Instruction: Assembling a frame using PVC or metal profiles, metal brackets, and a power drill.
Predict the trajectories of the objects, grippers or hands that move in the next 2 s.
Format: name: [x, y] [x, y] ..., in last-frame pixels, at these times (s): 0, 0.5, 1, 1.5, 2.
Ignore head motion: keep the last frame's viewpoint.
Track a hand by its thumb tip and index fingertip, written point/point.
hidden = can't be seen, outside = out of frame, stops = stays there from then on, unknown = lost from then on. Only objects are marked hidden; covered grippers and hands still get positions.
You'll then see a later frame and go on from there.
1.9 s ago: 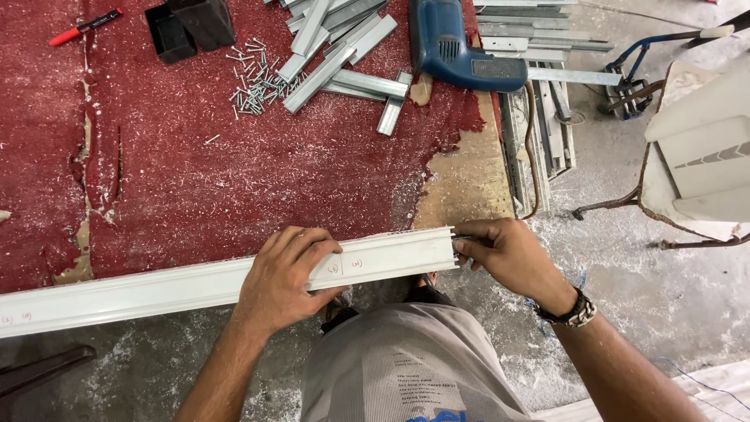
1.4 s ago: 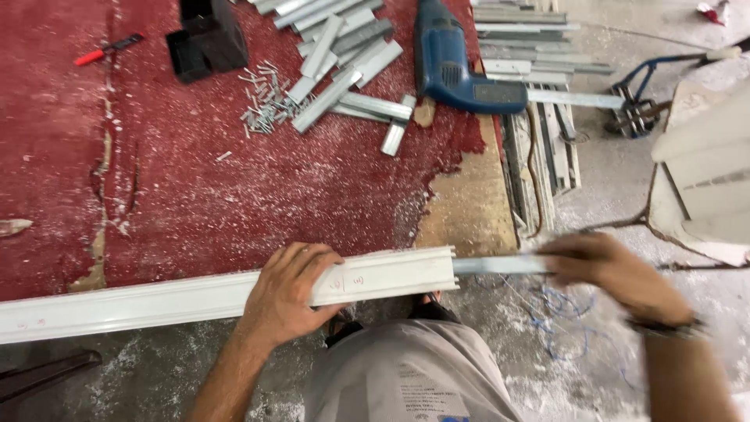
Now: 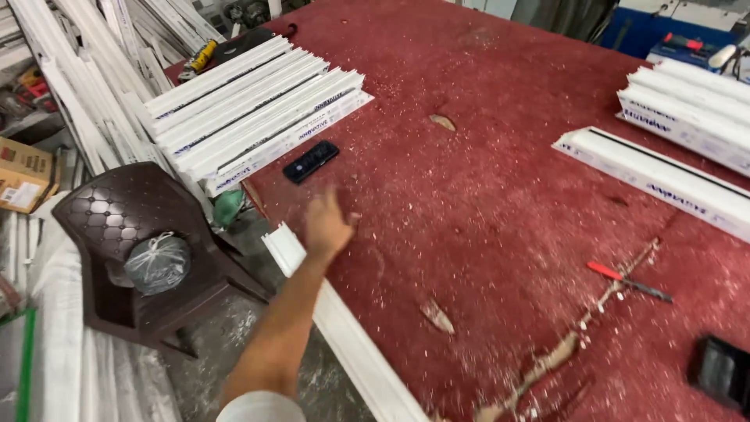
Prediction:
long white PVC profile: [346, 334] [346, 334] [346, 334] outside hidden
left hand: [357, 216]/[334, 188] [324, 163]/[288, 141] [463, 267]/[458, 263] outside outside

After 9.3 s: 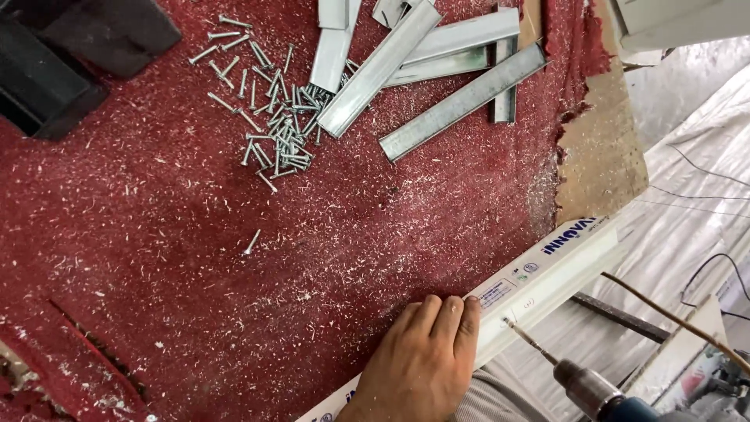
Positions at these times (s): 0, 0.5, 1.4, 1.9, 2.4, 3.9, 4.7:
long white PVC profile: [490, 314] [490, 354] [352, 410] outside outside outside outside
black and red marker pen: hidden hidden outside outside outside [457, 387] outside
red marker cap: hidden hidden outside outside outside outside [1, 323]
left hand: [466, 345]/[464, 306] [457, 360]/[464, 316] outside/[332, 391] outside outside outside [468, 352]/[418, 321]

